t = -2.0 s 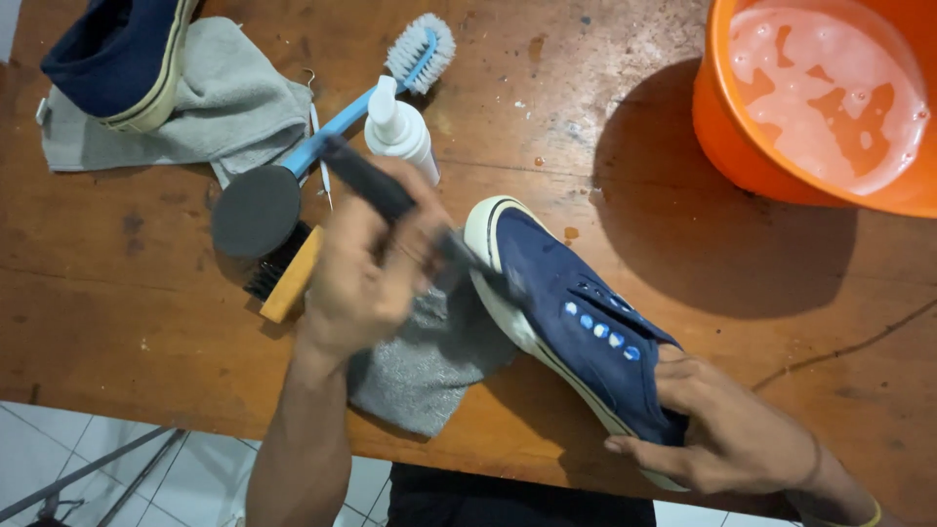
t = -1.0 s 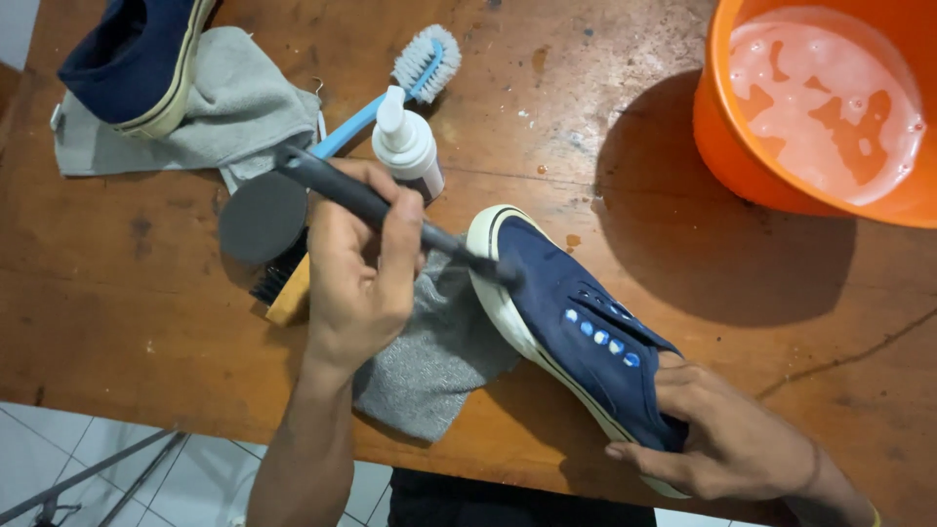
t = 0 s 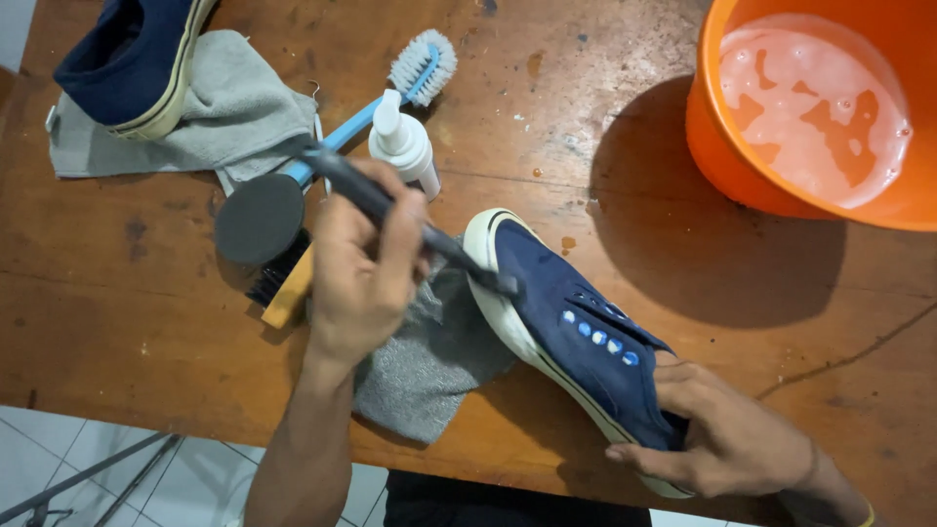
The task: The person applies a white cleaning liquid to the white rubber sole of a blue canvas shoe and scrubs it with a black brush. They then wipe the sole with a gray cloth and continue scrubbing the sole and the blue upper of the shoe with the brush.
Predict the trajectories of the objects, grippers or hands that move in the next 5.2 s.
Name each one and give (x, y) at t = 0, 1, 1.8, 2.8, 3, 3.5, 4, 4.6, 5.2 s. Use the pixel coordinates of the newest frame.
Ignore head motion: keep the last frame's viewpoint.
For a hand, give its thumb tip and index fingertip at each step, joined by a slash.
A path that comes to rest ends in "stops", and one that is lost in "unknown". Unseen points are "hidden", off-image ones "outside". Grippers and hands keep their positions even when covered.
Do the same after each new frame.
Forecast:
black long-handled brush: (410, 222) (388, 204) (427, 244) (424, 240) (393, 219) (393, 222) (415, 245) (391, 226) (371, 214)
left hand: (423, 203)/(413, 209) (402, 193)/(400, 198) (430, 219)/(428, 222) (426, 216)/(423, 221) (407, 204)/(402, 209) (407, 208)/(406, 213) (423, 222)/(419, 225) (400, 208)/(392, 208) (379, 188)/(368, 196)

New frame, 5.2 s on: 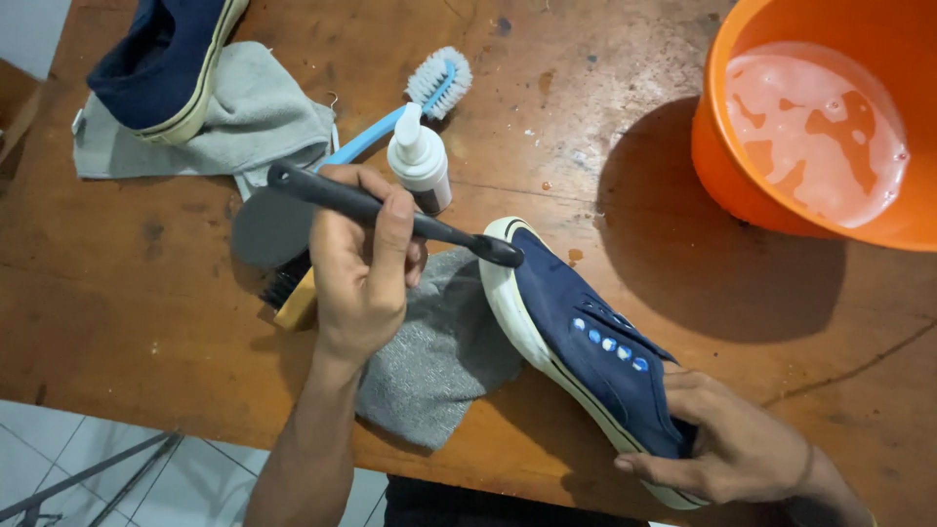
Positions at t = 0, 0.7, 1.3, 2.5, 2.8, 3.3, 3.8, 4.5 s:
black long-handled brush: (394, 218) (408, 224) (404, 223) (400, 220) (413, 233) (465, 275) (417, 242) (446, 259)
left hand: (403, 193)/(391, 201) (417, 205)/(408, 211) (422, 208)/(413, 206) (417, 205)/(400, 209) (441, 232)/(436, 225) (479, 263)/(473, 264) (441, 232)/(433, 225) (469, 253)/(463, 249)
right hand: (613, 464)/(665, 443) (613, 464)/(667, 441) (611, 463)/(669, 440) (609, 466)/(669, 445) (613, 465)/(681, 442) (612, 465)/(675, 443) (613, 465)/(678, 439) (621, 459)/(685, 433)

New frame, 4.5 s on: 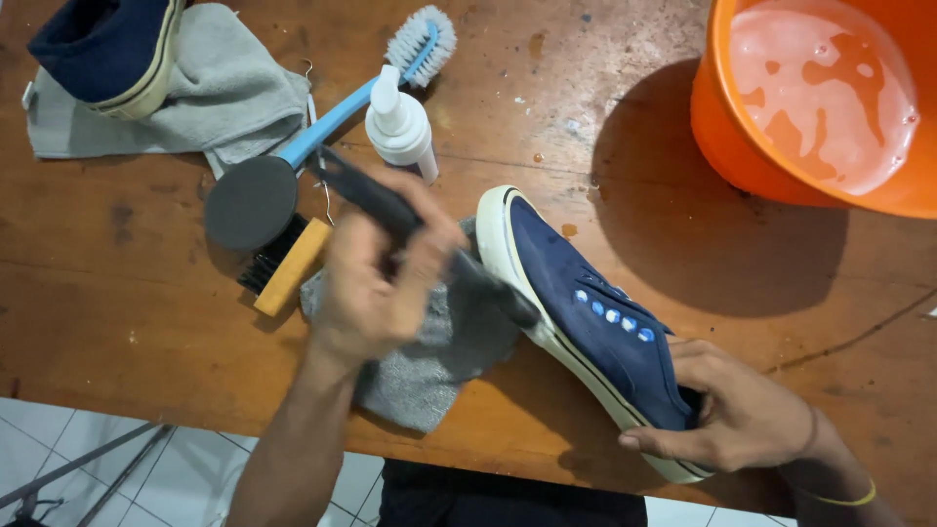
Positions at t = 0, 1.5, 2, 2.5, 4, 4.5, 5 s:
black long-handled brush: (427, 239) (445, 249) (436, 247) (457, 258) (484, 273) (399, 207) (461, 255)
blue canvas shoe with white sole: (591, 328) (597, 323) (606, 322) (609, 320) (610, 315) (608, 315) (598, 317)
left hand: (452, 232)/(447, 228) (470, 248)/(459, 232) (454, 238)/(452, 236) (470, 249)/(464, 242) (495, 268)/(496, 257) (421, 204)/(413, 201) (466, 240)/(465, 236)
right hand: (616, 440)/(681, 412) (620, 437)/(689, 404) (632, 432)/(679, 414) (636, 431)/(681, 410) (642, 426)/(672, 401) (639, 426)/(666, 402) (631, 430)/(684, 401)

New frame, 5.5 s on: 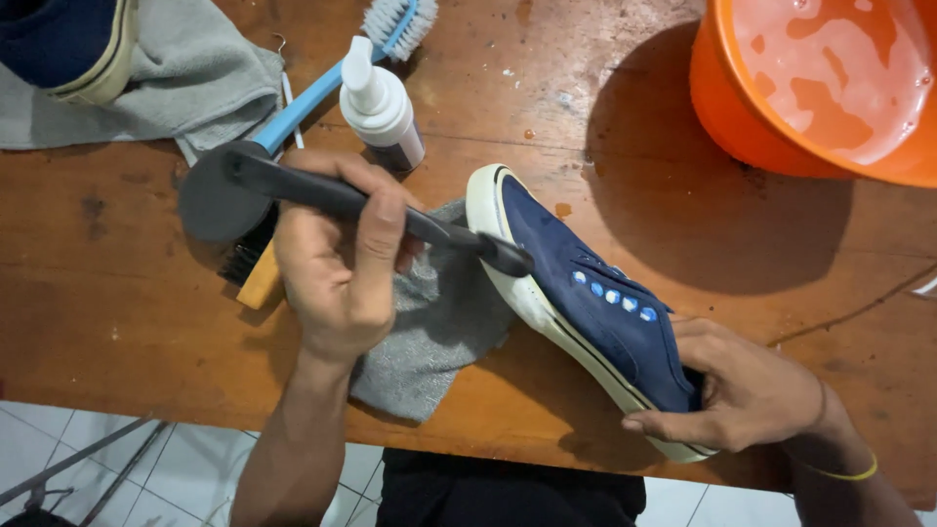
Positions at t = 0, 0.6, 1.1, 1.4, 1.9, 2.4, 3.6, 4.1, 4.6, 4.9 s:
black long-handled brush: (381, 212) (382, 221) (459, 266) (420, 249) (376, 224) (433, 265) (426, 259) (360, 218) (340, 204) (342, 205)
left hand: (407, 202)/(390, 199) (413, 221)/(397, 215) (471, 257)/(467, 245) (433, 233)/(427, 226) (408, 217)/(391, 212) (456, 259)/(452, 247) (445, 251)/(438, 242) (392, 202)/(373, 198) (371, 189)/(347, 183) (359, 187)/(349, 191)
right hand: (623, 428)/(680, 394) (615, 431)/(663, 400) (615, 433)/(662, 401) (610, 433)/(656, 407) (616, 434)/(667, 400) (615, 433)/(660, 402) (609, 436)/(657, 407) stops

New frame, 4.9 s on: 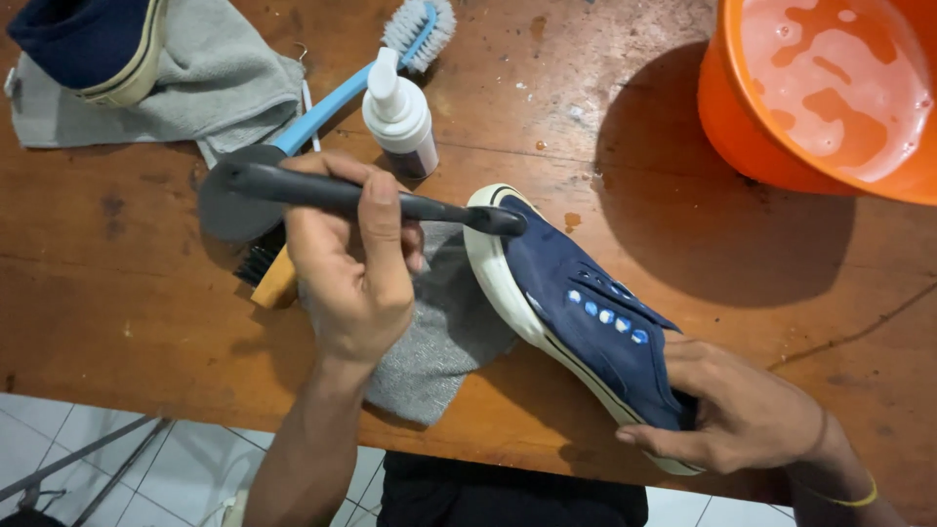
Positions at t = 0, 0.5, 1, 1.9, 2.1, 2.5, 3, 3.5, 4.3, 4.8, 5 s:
black long-handled brush: (373, 202) (397, 207) (409, 215) (406, 197) (436, 229) (421, 226) (479, 263) (453, 251) (430, 231) (501, 281) (429, 223)
blue canvas shoe with white sole: (586, 325) (593, 323) (606, 319) (618, 311) (617, 311) (615, 312) (613, 314) (621, 311) (615, 312) stops
left hand: (392, 184)/(380, 189) (408, 187)/(396, 186) (420, 196)/(410, 196) (420, 186)/(420, 185) (444, 209)/(437, 207) (440, 213)/(430, 208) (493, 250)/(494, 244) (474, 243)/(458, 234) (469, 235)/(454, 223) (512, 280)/(511, 261) (456, 223)/(447, 215)
right hand: (616, 439)/(669, 416) (626, 438)/(669, 412) (639, 430)/(693, 406) (654, 420)/(685, 398) (651, 420)/(693, 397) (651, 419)/(688, 398) (649, 423)/(687, 400) (654, 421)/(672, 392) (650, 422)/(689, 397) (650, 419)/(676, 395) (647, 424)/(685, 403)

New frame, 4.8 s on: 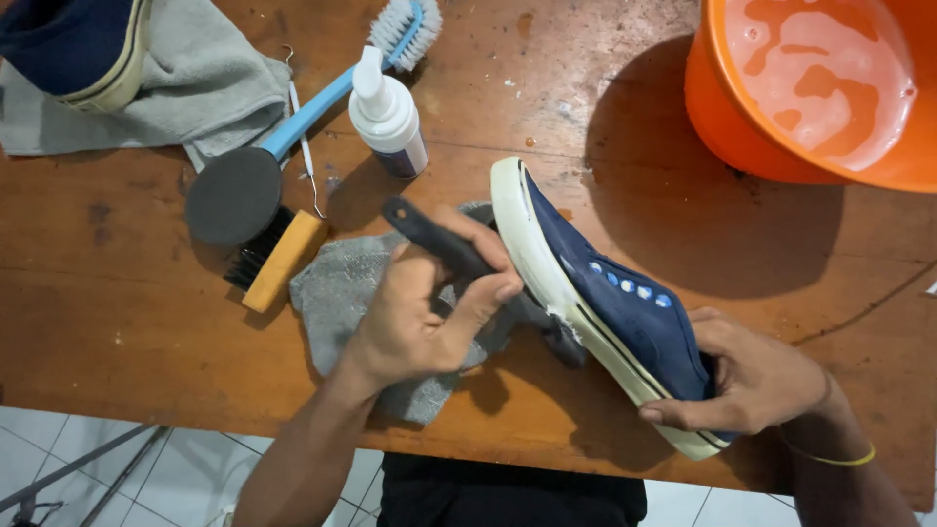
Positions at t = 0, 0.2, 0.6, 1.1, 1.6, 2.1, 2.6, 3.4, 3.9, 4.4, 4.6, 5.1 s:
black long-handled brush: (485, 278) (410, 222) (424, 242) (451, 260) (461, 267) (416, 229) (414, 246) (379, 232) (410, 244) (364, 216) (349, 186) (407, 227)
blue canvas shoe with white sole: (603, 307) (600, 309) (595, 309) (592, 311) (589, 315) (587, 312) (584, 316) (582, 316) (577, 319) (578, 318) (582, 316) (587, 315)
left hand: (495, 277)/(495, 258) (436, 222)/(429, 214) (448, 233)/(436, 226) (472, 258)/(464, 243) (477, 260)/(463, 243) (451, 231)/(438, 221) (437, 233)/(422, 221) (422, 228)/(406, 221) (434, 229)/(417, 215) (390, 188)/(373, 182) (380, 174)/(364, 173) (426, 212)/(410, 198)
right hand: (641, 412)/(667, 387) (638, 416)/(676, 394) (633, 420)/(687, 391) (628, 422)/(684, 390) (625, 426)/(665, 396) (624, 426)/(674, 396) (618, 427)/(666, 400) (615, 429)/(665, 404) (614, 432)/(665, 407) (615, 431)/(657, 404) (616, 431)/(657, 405) (624, 424)/(677, 395)

